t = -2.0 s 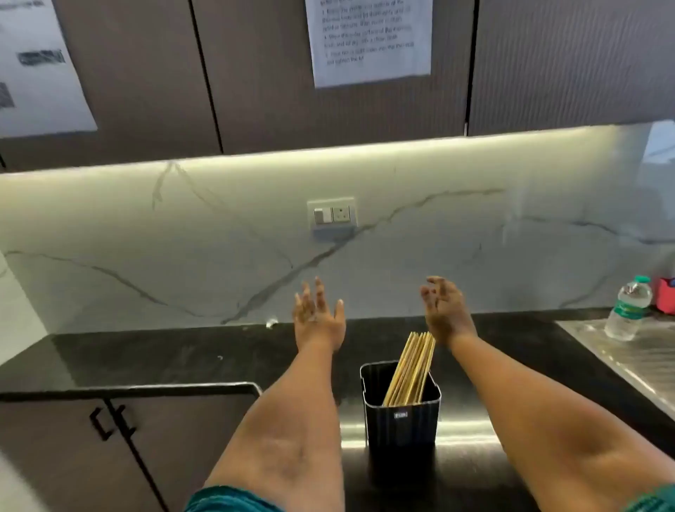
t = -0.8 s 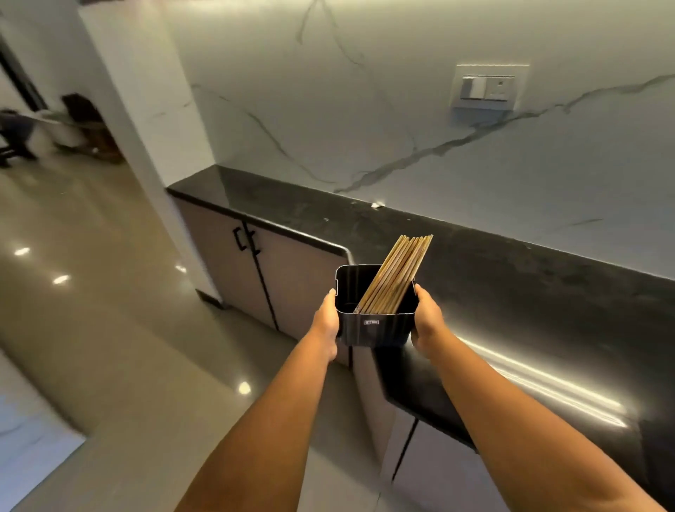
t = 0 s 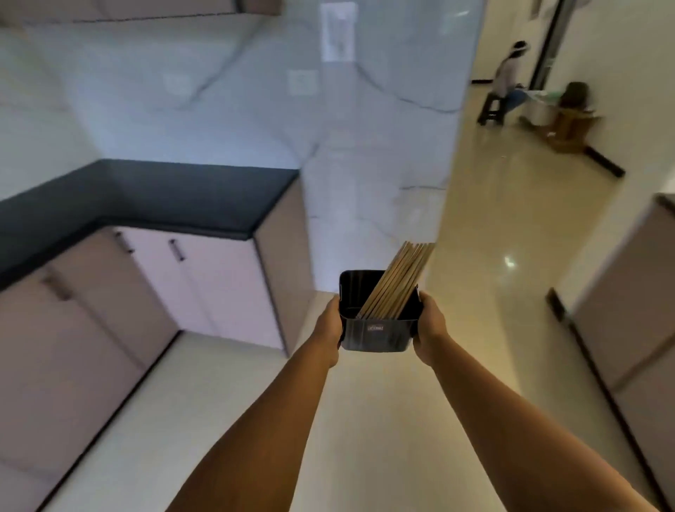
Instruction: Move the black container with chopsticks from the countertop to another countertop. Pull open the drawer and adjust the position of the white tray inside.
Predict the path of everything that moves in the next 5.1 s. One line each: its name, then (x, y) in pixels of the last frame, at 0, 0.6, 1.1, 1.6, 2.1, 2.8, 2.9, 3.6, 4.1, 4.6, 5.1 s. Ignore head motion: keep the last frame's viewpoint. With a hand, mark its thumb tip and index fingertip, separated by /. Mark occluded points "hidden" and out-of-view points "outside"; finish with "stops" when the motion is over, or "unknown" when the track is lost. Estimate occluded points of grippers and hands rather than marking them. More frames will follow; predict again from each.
black ribbed container: (379, 320) (7, 378) outside outside outside outside stops
left hand: (341, 299)/(359, 307) outside outside outside outside outside outside outside outside outside outside
right hand: (417, 296)/(394, 300) (30, 324)/(24, 339) outside outside outside outside outside outside outside outside outside

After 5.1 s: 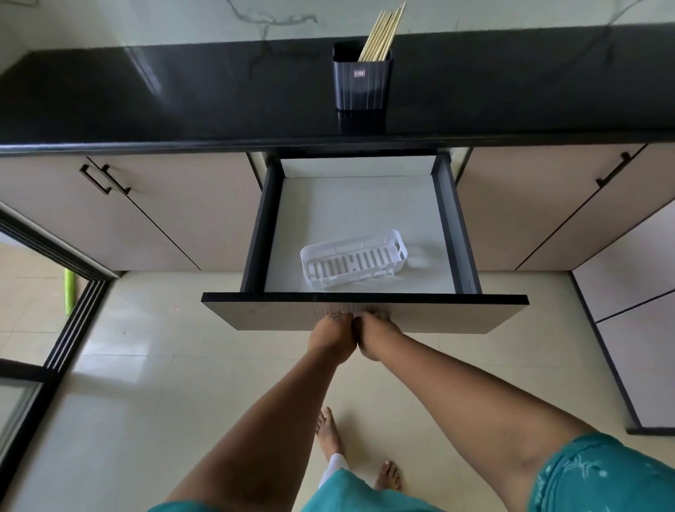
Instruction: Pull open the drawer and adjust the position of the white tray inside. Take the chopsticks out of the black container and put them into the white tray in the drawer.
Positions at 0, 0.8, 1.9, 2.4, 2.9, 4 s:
kitchen drawer: (363, 248) (360, 232) stops
left hand: (349, 327)/(350, 328) (309, 261)/(302, 262) (303, 232)/(309, 232) (331, 162)/(319, 155) (361, 39)/(356, 31) (361, 42)/(357, 31)
right hand: (368, 339)/(364, 332) (396, 238)/(408, 228) (403, 230)/(407, 228) (397, 176)/(395, 162) (380, 44)/(391, 44) outside/(399, 8)

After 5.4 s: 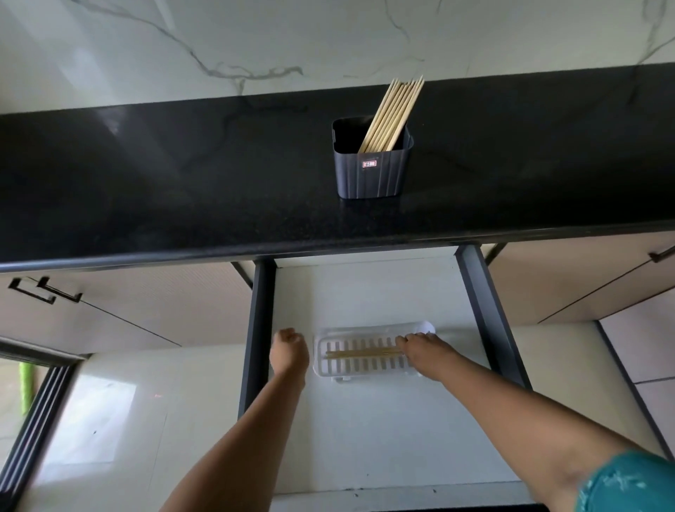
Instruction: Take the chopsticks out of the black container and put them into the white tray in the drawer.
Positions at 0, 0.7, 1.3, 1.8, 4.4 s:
bunch of wooden chopsticks: (371, 352) (373, 366) (375, 363) (368, 366) (368, 366)
left hand: (304, 341)/(300, 340) (336, 352)/(335, 338) (352, 360)/(344, 354) (363, 277)/(354, 247) (323, 324)/(329, 319)
right hand: (419, 350)/(402, 339) (413, 353)/(395, 352) (412, 353)/(397, 347) (385, 276)/(390, 271) (418, 363)/(406, 353)

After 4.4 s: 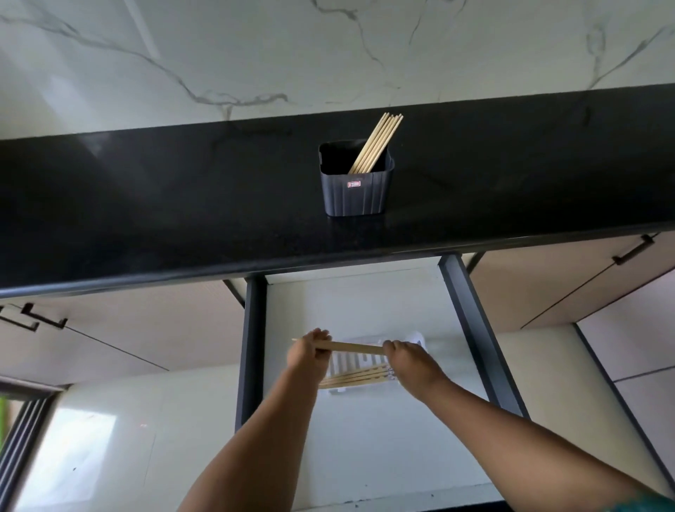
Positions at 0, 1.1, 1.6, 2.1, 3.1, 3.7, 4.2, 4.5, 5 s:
bunch of wooden chopsticks: (353, 347) (361, 353) (363, 348) (360, 356) (356, 364) (357, 365) hidden hidden hidden
left hand: (316, 337)/(322, 332) (307, 363)/(313, 363) (308, 364)/(314, 365) (307, 365)/(314, 365) (308, 364)/(316, 368) (312, 360)/(310, 363) (356, 230)/(349, 221) (370, 142)/(362, 133) (352, 160)/(357, 144)
right hand: (410, 370)/(398, 360) (405, 354)/(387, 339) (397, 348)/(384, 341) (389, 359)/(376, 347) (369, 377)/(372, 354) (370, 392)/(370, 353) (370, 238)/(373, 238) (380, 146)/(385, 149) (381, 133)/(387, 138)

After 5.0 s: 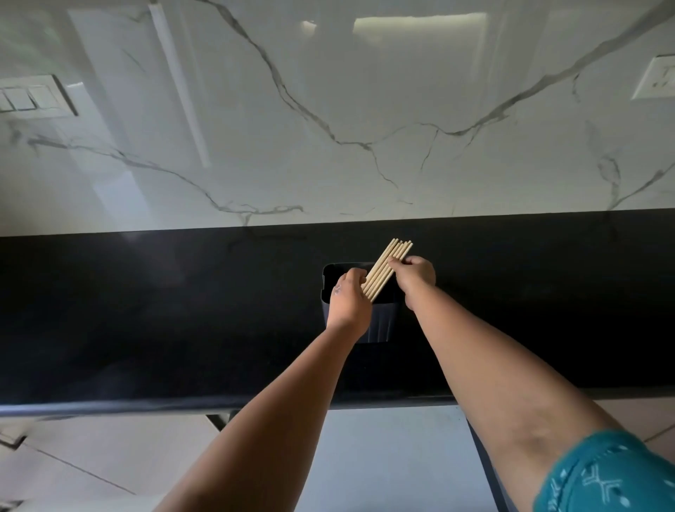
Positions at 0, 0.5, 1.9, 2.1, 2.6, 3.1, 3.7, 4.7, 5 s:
bunch of wooden chopsticks: (390, 269) (399, 272) (314, 470) (317, 503) outside outside outside hidden hidden
left hand: (356, 289)/(362, 272) (357, 291)/(358, 266) (335, 463)/(347, 450) (330, 495)/(343, 482) outside outside/(302, 505) outside (383, 327)/(364, 327) (382, 289)/(366, 282)
right hand: (389, 258)/(397, 262) (403, 253)/(409, 259) outside/(361, 477) outside outside outside outside (403, 305)/(403, 311) (405, 264)/(413, 276)

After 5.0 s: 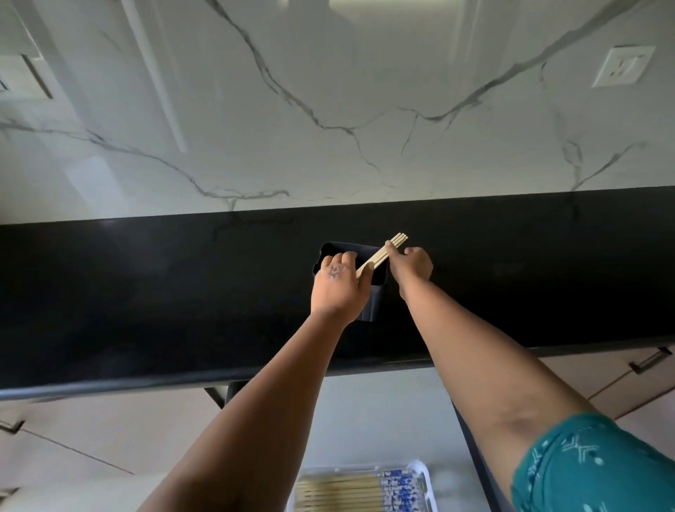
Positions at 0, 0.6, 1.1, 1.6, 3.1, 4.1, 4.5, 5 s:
bunch of wooden chopsticks: (382, 254) (381, 249) (395, 231) (306, 322) outside outside outside hidden
left hand: (368, 264)/(353, 259) (362, 263)/(348, 255) (401, 262)/(384, 238) (332, 320)/(335, 321) outside outside outside/(276, 511) (329, 314)/(321, 306)
right hand: (388, 242)/(396, 254) (388, 230)/(390, 242) (393, 202)/(400, 224) (361, 353)/(349, 313) (411, 507)/(391, 494) outside (396, 477)/(388, 472) (372, 310)/(370, 315)

